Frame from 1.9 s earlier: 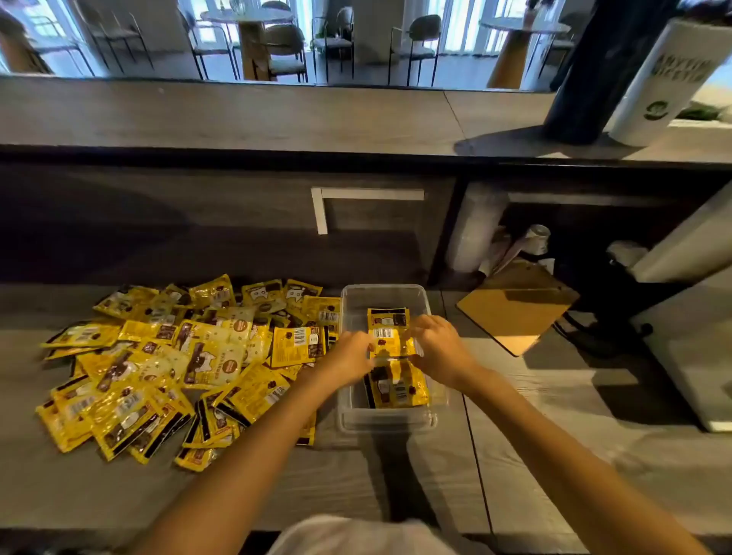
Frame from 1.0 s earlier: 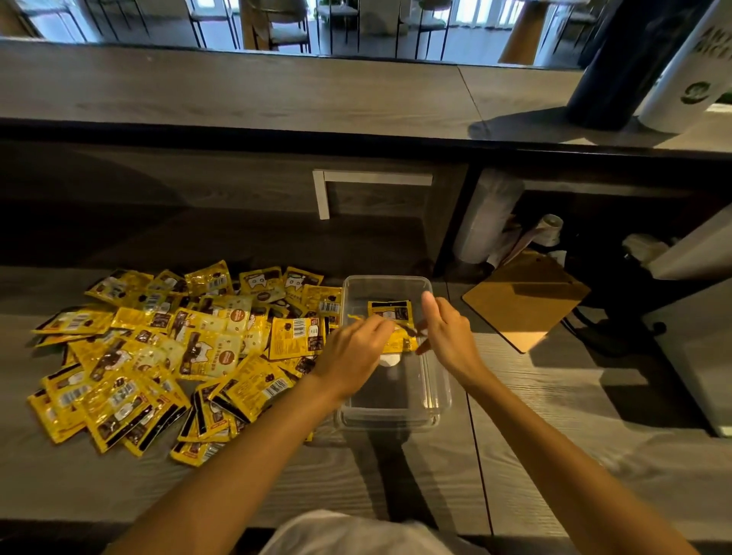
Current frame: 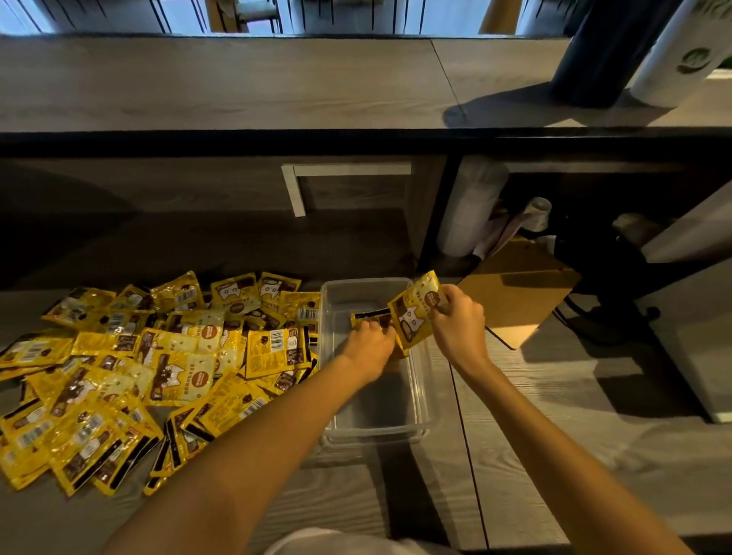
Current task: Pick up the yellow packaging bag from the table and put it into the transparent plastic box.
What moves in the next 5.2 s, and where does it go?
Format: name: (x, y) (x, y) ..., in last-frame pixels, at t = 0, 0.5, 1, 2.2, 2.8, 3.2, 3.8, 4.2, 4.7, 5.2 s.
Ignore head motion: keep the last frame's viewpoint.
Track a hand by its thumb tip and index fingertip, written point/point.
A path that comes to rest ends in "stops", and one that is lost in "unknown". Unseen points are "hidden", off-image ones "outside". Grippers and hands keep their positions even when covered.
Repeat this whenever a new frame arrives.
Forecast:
yellow packet: (416, 310) (410, 302) (398, 399) hidden hidden (405, 410) stops
yellow packet: (372, 324) (361, 343) (369, 409) hidden (352, 416) stops
yellow packet: (232, 406) (232, 406) (232, 406) hidden (223, 411) (214, 347) (342, 303) (358, 317) (355, 395) (360, 409)
yellow packet: (274, 351) (274, 351) (274, 351) (263, 355) (259, 363) (273, 302) (384, 304) (405, 313) (396, 378) (394, 404)
left hand: (383, 358)/(385, 323) (361, 338)/(363, 332) (374, 422)/(366, 427) (261, 419)/(235, 380) (260, 428)/(244, 388) (227, 345)/(230, 343) (337, 295)/(317, 295) (364, 319)/(352, 289) (360, 378)/(357, 392) (353, 406)/(368, 407)
right hand: (435, 301)/(433, 291) (425, 296)/(423, 284) (405, 395)/(388, 389) (271, 374)/(266, 342) (275, 348)/(271, 338) (293, 296)/(287, 303) (391, 299)/(389, 270) (413, 294)/(415, 291) (410, 350)/(409, 355) (398, 397)/(373, 393)

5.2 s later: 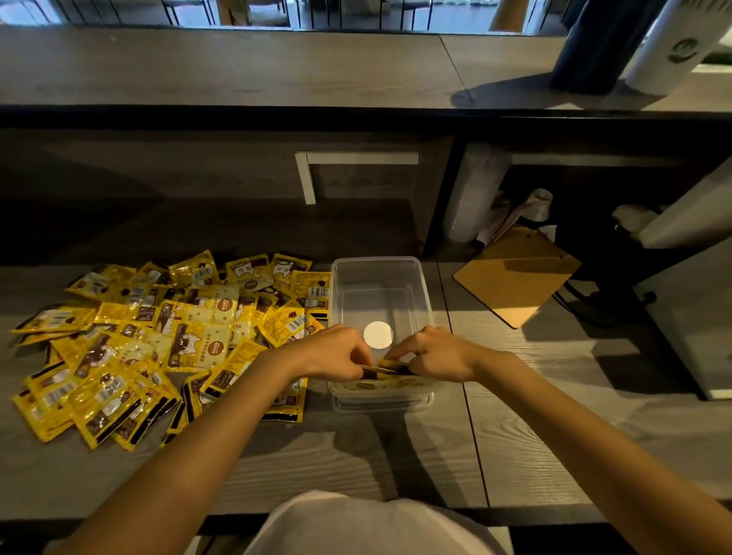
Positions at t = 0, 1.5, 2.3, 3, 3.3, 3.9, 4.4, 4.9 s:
transparent plastic box: (381, 331) (381, 331) (381, 331) (381, 331) (381, 331) (380, 333) (379, 301) (377, 298)
yellow packet: hidden (244, 380) (289, 251) (363, 337) (366, 354) (369, 368) (365, 334) (363, 322)
yellow packet: (282, 324) (275, 333) (345, 230) (407, 333) (409, 343) (401, 368) (393, 335) (390, 323)
left hand: (362, 369)/(376, 372) (256, 390)/(247, 347) (288, 236)/(288, 229) (364, 320)/(371, 318) (356, 340)/(369, 342) (366, 408)/(376, 360) (358, 350)/(363, 331) (358, 331)/(369, 302)
right hand: (404, 362)/(380, 360) (288, 350)/(274, 313) (350, 233)/(357, 214) (400, 319)/(401, 327) (403, 331)/(412, 339) (402, 364)/(383, 354) (391, 354)/(377, 326) (387, 339)/(375, 318)

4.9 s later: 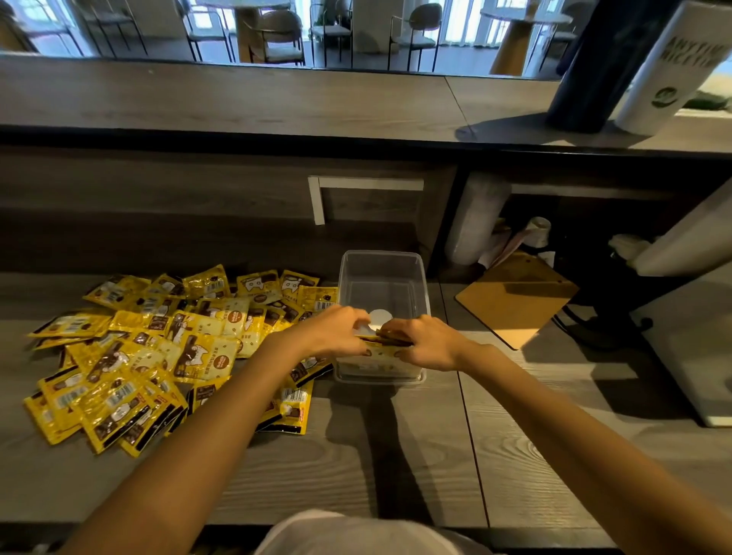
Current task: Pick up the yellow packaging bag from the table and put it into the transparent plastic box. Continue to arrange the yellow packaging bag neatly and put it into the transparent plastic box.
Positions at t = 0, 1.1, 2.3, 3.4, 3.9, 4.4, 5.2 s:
yellow packet: hidden (242, 389) (375, 296) (371, 331) hidden hidden hidden
yellow packet: hidden (282, 366) (412, 275) (406, 332) hidden hidden hidden
yellow packet: hidden hidden (203, 397) (203, 397) (206, 393) (209, 390) (195, 352)
yellow packet: (288, 410) (288, 410) (288, 410) (288, 410) (288, 410) (294, 389) (291, 353)
left hand: (364, 345)/(375, 317) (268, 406)/(240, 365) (366, 292)/(372, 284) (365, 317)/(375, 321) (230, 360)/(226, 354) (241, 418)/(223, 375) (216, 335)/(214, 358)
right hand: (392, 353)/(380, 333) (294, 391)/(292, 339) (426, 277)/(424, 274) (403, 319)/(395, 327) (288, 385)/(277, 364) (299, 423)/(281, 379) (286, 355)/(285, 348)

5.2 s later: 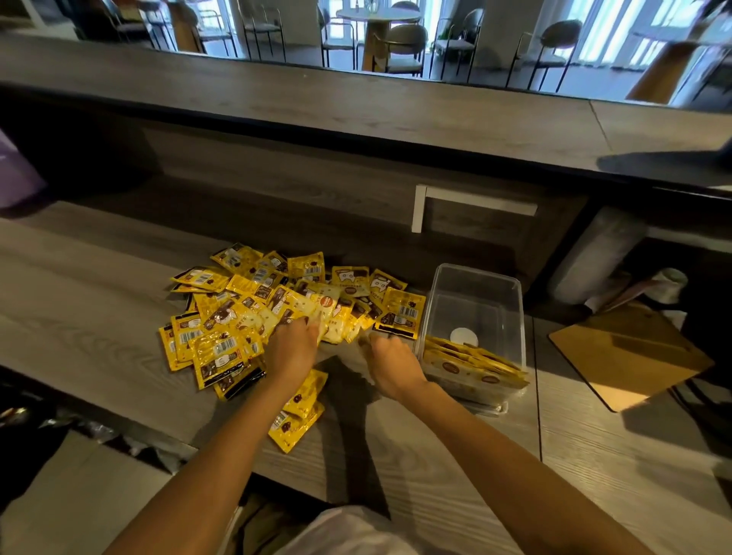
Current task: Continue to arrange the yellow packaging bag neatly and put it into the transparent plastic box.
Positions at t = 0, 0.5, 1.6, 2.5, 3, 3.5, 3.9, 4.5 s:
yellow packet: (297, 324) (408, 249) (460, 337) hidden hidden hidden hidden hidden
yellow packet: (373, 347) (461, 267) (492, 349) hidden hidden hidden hidden hidden
yellow packet: (294, 425) (294, 425) (294, 425) (294, 425) (294, 425) (315, 399) (295, 348) (424, 253)
yellow packet: (304, 392) (304, 392) (304, 392) (304, 392) (306, 377) (354, 369) (369, 340) (485, 261)
left hand: (314, 313)/(307, 333) (392, 242)/(398, 233) (451, 325)/(448, 346) (333, 303)/(338, 287) (278, 393)/(273, 370) (336, 429)/(307, 366) (302, 343)/(306, 332) (411, 244)/(414, 223)
right hand: (369, 348)/(369, 341) (473, 259)/(467, 249) (504, 343)/(480, 338) (380, 317)/(370, 295) (323, 405)/(310, 384) (351, 389)/(350, 352) (360, 339)/(363, 337) (494, 245)/(489, 239)

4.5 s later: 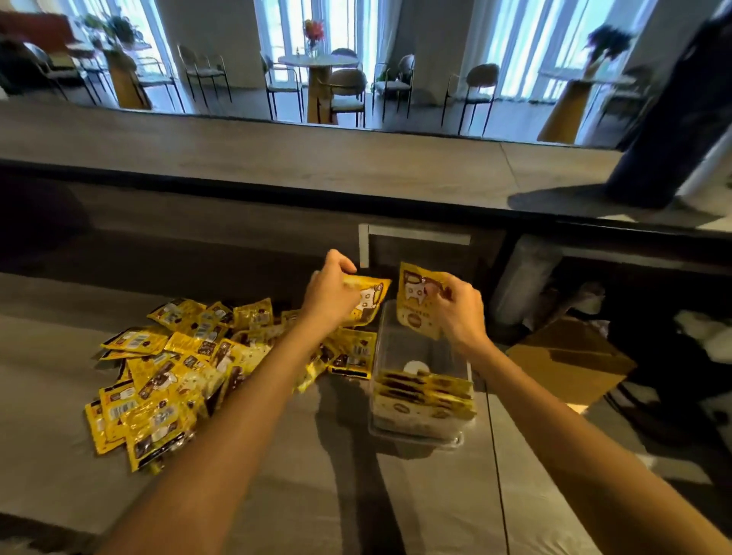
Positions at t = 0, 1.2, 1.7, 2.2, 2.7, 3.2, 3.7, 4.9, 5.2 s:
yellow packet: (361, 300) (410, 377) hidden hidden hidden hidden hidden hidden hidden
yellow packet: (422, 300) (447, 380) hidden hidden hidden hidden hidden hidden hidden
yellow packet: (249, 385) (249, 385) (249, 385) (254, 386) (261, 410) (267, 442) (257, 442) (415, 326) (404, 362)
yellow packet: hidden hidden hidden (306, 361) (317, 388) (319, 407) (313, 431) (455, 318) (441, 356)
left hand: (352, 289)/(353, 268) (405, 368)/(395, 390) (361, 325)/(378, 319) (243, 415)/(247, 380) (270, 412)/(274, 403) (279, 429)/(262, 389) (263, 410)/(247, 401) (399, 314)/(410, 309) (402, 356)/(417, 359)
right hand: (430, 283)/(426, 277) (445, 374)/(448, 398) (409, 342)/(405, 343) (291, 418)/(281, 374) (326, 424)/(322, 413) (313, 432)/(312, 386) (323, 457)/(303, 396) (470, 321)/(468, 310) (458, 353)/(441, 344)

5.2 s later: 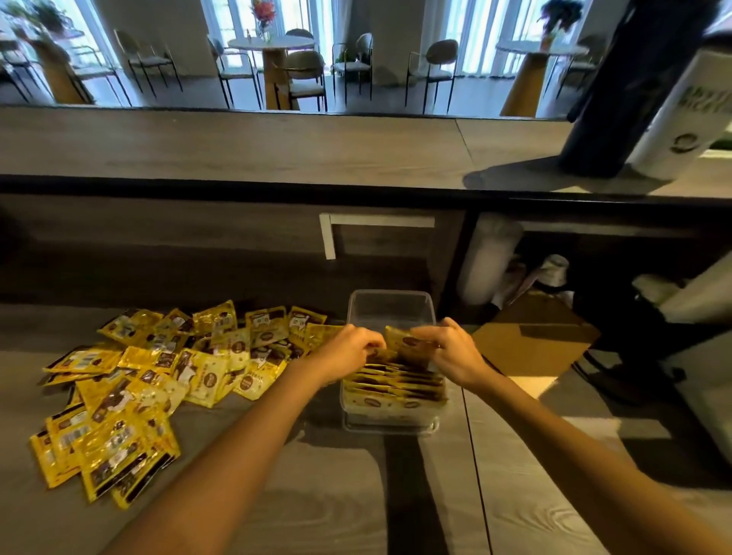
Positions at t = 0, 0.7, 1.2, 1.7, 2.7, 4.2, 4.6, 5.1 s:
yellow packet: (408, 346) (410, 364) hidden hidden hidden hidden hidden hidden
yellow packet: (208, 379) (208, 379) (208, 379) (202, 376) (230, 432) (375, 345) (372, 354) hidden
yellow packet: (257, 378) (257, 378) (256, 378) (254, 378) (303, 426) (415, 337) (408, 353) hidden
left hand: (368, 349)/(385, 350) (369, 357)/(386, 367) (311, 318)/(328, 307) (229, 406)/(206, 372) (246, 439)/(226, 392) (366, 338)/(376, 334) (368, 349)/(380, 356) (338, 326)/(359, 319)
right hand: (425, 341)/(408, 333) (418, 353)/(406, 361) (366, 332)/(360, 318) (265, 419)/(254, 369) (304, 440)/(279, 385) (431, 332)/(418, 319) (417, 346)/(409, 354) (389, 331)/(383, 332)

